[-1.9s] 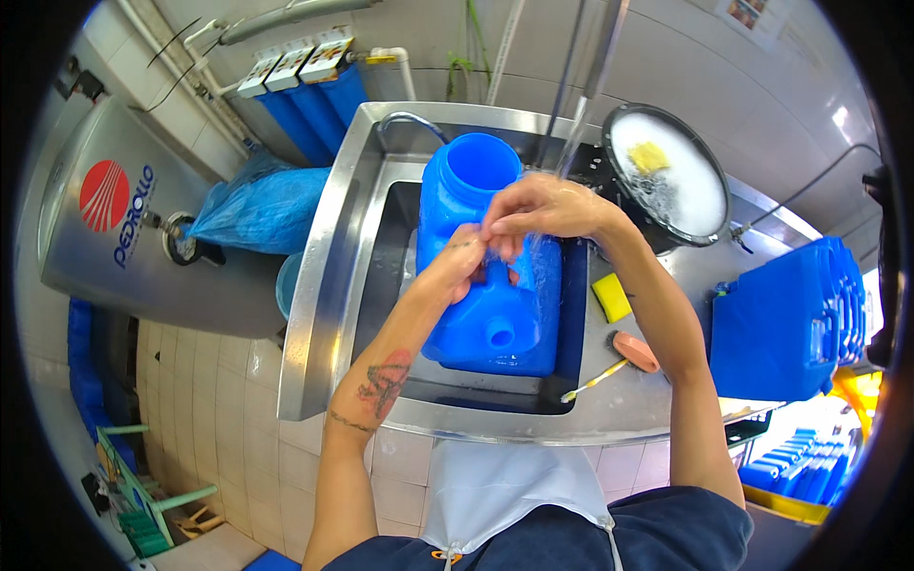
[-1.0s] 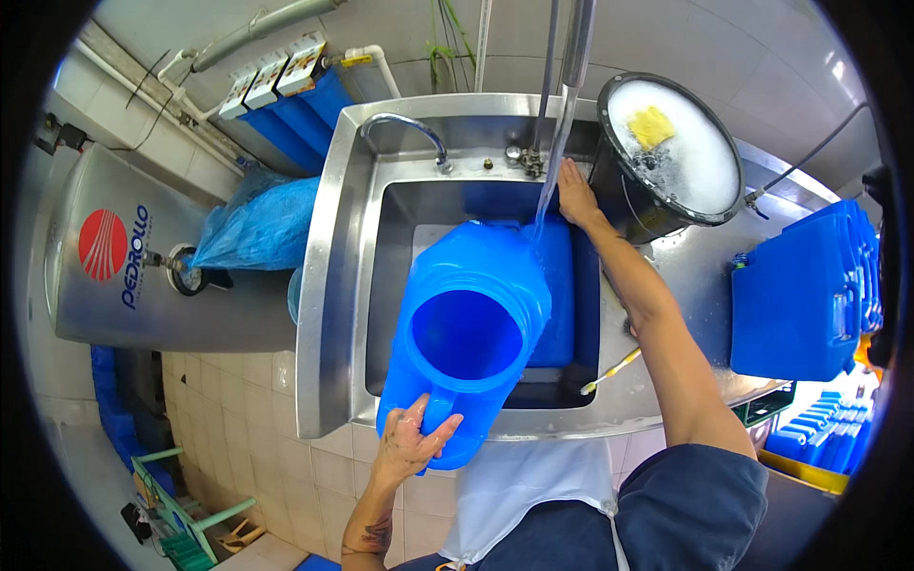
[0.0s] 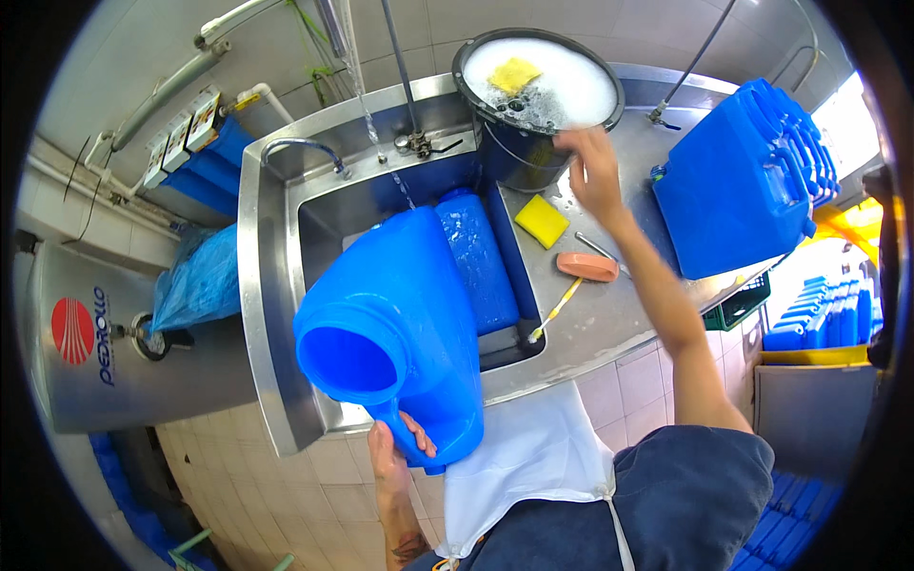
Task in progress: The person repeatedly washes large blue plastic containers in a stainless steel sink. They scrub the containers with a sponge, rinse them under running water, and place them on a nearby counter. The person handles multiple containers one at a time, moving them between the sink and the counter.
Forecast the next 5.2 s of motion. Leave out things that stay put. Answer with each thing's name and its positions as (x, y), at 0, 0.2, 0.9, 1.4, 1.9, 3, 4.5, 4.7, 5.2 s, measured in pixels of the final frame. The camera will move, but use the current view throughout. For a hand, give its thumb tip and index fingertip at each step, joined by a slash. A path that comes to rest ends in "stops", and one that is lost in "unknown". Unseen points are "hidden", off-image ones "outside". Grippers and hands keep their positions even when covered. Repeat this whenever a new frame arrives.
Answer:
large blue plastic water container: (400, 328) (398, 339) (408, 367) (446, 364) (460, 343) (466, 294) (457, 314) (459, 317) (451, 347)
soapy yellow and green sponge: (514, 76) (514, 76) (542, 81) (391, 301) (510, 281) (518, 338) hidden (546, 305) (503, 269)
left hand: (375, 424)/(411, 429) (397, 446)/(435, 450) (411, 457)/(446, 457) (463, 415)/(478, 427) (512, 377)/(504, 374) (549, 358)/(531, 344) (519, 368)/(502, 357) (518, 366)/(495, 353) (477, 371)/(486, 367)
right hand: (572, 153)/(561, 135) (523, 83)/(493, 57) (554, 77)/(522, 74) (424, 349)/(381, 344) (518, 316)/(498, 287) (535, 361)/(525, 342) (541, 337)/(537, 329) (554, 342)/(543, 327) (509, 318)/(499, 319)

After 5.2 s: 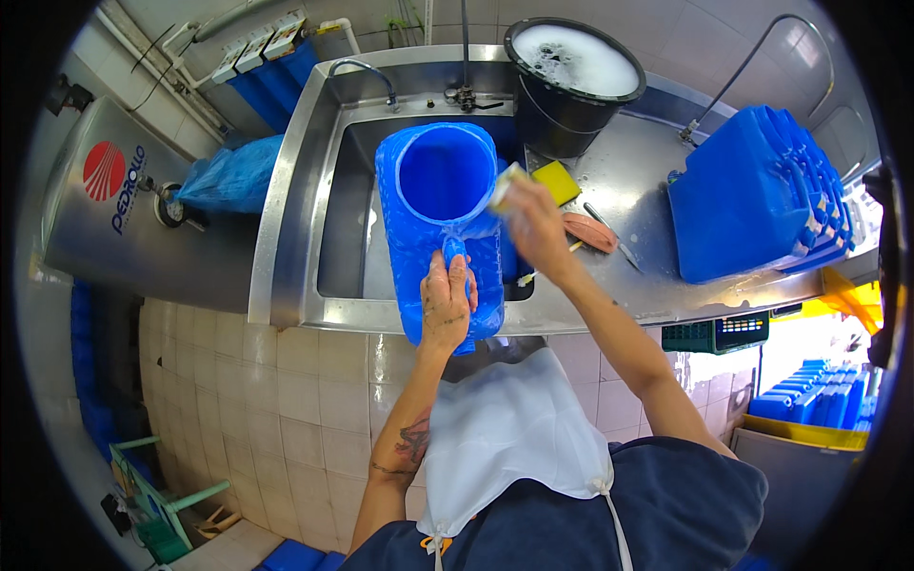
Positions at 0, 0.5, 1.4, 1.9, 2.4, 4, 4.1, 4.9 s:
large blue plastic water container: (443, 228) (423, 250) (370, 323) (363, 313) (371, 303) (400, 235) (404, 236) (415, 226)
soapy yellow and green sponge: (507, 188) (443, 159) (369, 178) (364, 315) (477, 241) (428, 314) (436, 296) (447, 317)
left hand: (460, 254)/(470, 263) (380, 306)/(413, 310) (311, 417)/(344, 412) (301, 416)/(330, 412) (301, 392)/(335, 387) (379, 307)/(415, 286) (394, 306)/(420, 286) (416, 289)/(423, 283)
right hand: (502, 225)/(491, 210) (448, 206)/(439, 174) (356, 210)/(339, 194) (389, 301)/(362, 289) (474, 269)/(459, 248) (438, 330)/(422, 318) (439, 322)/(426, 309) (459, 337)/(442, 327)

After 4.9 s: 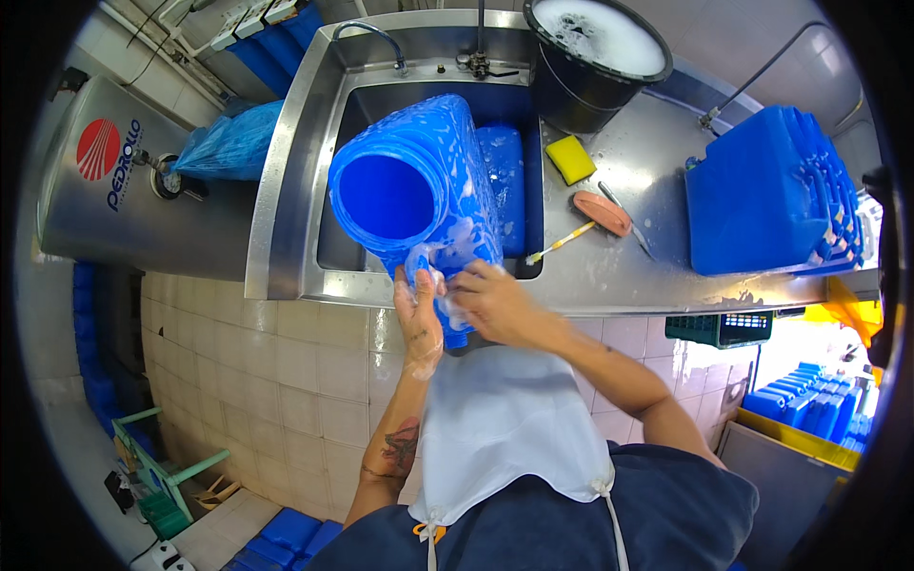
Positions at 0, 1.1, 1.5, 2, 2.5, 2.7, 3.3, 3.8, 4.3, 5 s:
large blue plastic water container: (421, 200) (413, 242) (409, 236) (456, 220) (490, 230) (490, 222) (490, 225) (478, 244) (486, 258) (401, 243)
soapy yellow and green sponge: (451, 297) (484, 286) (535, 275) (504, 154) (504, 233) (490, 206) (472, 268) (438, 286) (378, 301) (440, 99)
left hand: (420, 269)/(428, 261) (371, 264)/(408, 247) (363, 257)/(405, 251) (445, 265)/(475, 283) (521, 314)/(507, 281) (523, 313)/(503, 285) (530, 320)/(508, 300) (521, 317)/(495, 303) (514, 335)/(492, 322) (386, 373)/(394, 366)
right hand: (463, 318)/(446, 307) (475, 312)/(464, 297) (514, 285)/(524, 281) (495, 181)/(496, 164) (509, 240)/(508, 238) (498, 276)/(491, 267) (495, 274)/(477, 283) (470, 293)/(467, 284) (395, 309)/(378, 313) (440, 107)/(416, 101)

